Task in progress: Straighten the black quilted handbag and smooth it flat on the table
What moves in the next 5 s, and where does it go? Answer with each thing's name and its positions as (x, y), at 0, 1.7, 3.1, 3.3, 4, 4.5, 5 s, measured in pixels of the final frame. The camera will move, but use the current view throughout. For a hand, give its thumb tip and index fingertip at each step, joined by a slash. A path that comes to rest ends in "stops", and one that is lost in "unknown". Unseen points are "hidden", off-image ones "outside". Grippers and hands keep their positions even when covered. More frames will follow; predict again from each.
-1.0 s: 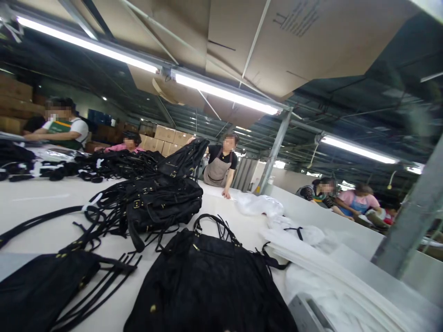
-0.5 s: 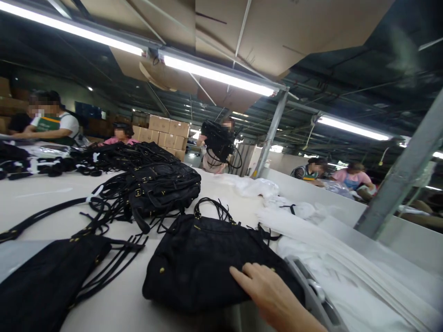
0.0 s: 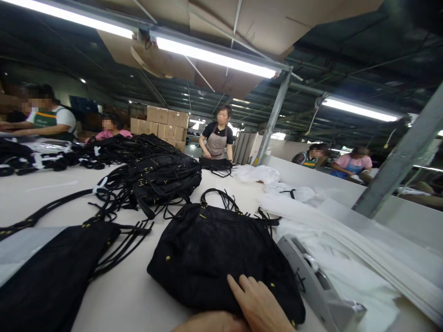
black quilted handbag: (221, 258) hidden (215, 223) (214, 223) (216, 224) (213, 220) (219, 220)

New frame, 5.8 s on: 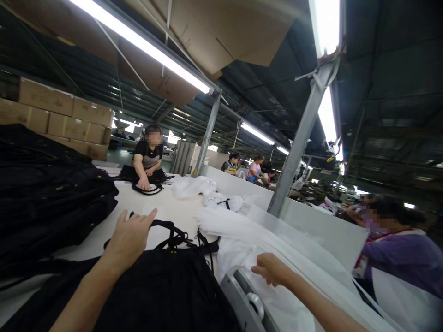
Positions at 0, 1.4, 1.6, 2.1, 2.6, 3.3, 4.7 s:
black quilted handbag: (152, 295) (108, 298) (108, 297) (109, 300) (116, 295) (103, 302) (101, 302)
small white tape strip: hidden (168, 259) (167, 239) (165, 243) (163, 249) (160, 225) (157, 216)
left hand: (145, 227)/(156, 211) (140, 233)/(159, 220) (142, 242)/(152, 232) (149, 232)/(155, 226) (146, 232)/(148, 212) (140, 224)/(140, 203) (133, 225)/(143, 220)
right hand: (256, 268)/(261, 276) (149, 264)/(160, 257) (153, 247)/(161, 243) (145, 256)/(159, 247) (142, 258)/(155, 250) (140, 228)/(147, 229) (141, 216)/(148, 214)

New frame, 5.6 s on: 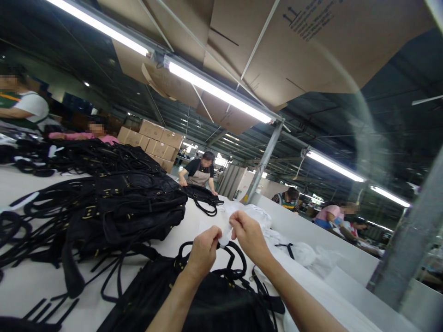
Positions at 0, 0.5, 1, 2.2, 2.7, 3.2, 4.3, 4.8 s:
black quilted handbag: (197, 302) (200, 311) outside (187, 328) (179, 314) outside outside outside
small white tape strip: (226, 236) (201, 232) stops
long white foam sheet: hidden hidden hidden hidden hidden (291, 300) (230, 248) outside
left hand: (215, 238)/(220, 241) (193, 235)/(198, 222) (192, 260)/(193, 257) unknown
right hand: (233, 220)/(233, 226) (239, 195)/(239, 188) unknown

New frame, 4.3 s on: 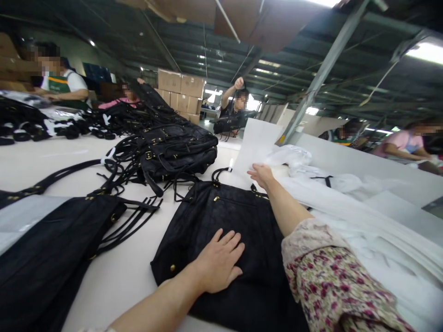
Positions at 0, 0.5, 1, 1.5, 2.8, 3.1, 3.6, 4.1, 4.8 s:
black quilted handbag: (232, 247) (243, 246) (241, 253) (244, 255) (246, 251) (246, 249) (246, 249) (238, 234) (240, 235)
long white foam sheet: (258, 166) (292, 172) stops
left hand: (246, 271)/(247, 246) (234, 268)/(234, 265) (213, 285)/(213, 283) (206, 284)/(204, 267) (196, 214)/(192, 224) (193, 214)/(192, 222) (221, 222)/(215, 227) (230, 229)/(226, 233) (233, 265)/(235, 251)
right hand: (251, 162)/(251, 163) (267, 213)/(265, 212) outside/(292, 302) outside/(301, 294) (308, 318)/(309, 296) (253, 309)/(248, 256) (259, 252)/(258, 258) (244, 245)/(250, 242) (283, 276)/(271, 243)

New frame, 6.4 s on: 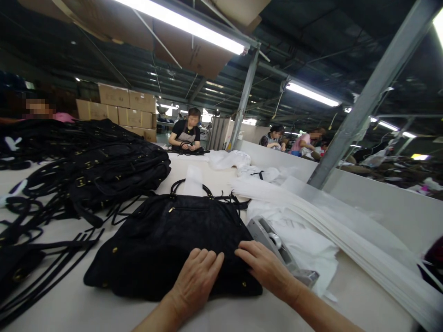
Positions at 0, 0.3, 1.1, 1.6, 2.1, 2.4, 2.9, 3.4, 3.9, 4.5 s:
black quilted handbag: (186, 243) (187, 245) (189, 247) (189, 249) (187, 248) (190, 250) (190, 250) (192, 245) (195, 247) (192, 248)
left hand: (215, 271)/(225, 256) (217, 271)/(221, 273) (214, 291)/(222, 283) (211, 309)/(221, 281) (199, 287)/(194, 289) (117, 294)/(136, 231) (100, 280)/(110, 264) (99, 275)/(104, 255) (104, 272)/(115, 276) (92, 273)/(98, 287)
right hand: (249, 259)/(237, 255) (254, 276)/(248, 278) (261, 312)/(244, 303) (222, 252)/(230, 258) (197, 279)/(193, 251) (193, 293)/(189, 252) (191, 288)/(186, 253) (185, 296)/(172, 282) (190, 296)/(172, 284) (194, 296)/(170, 293)

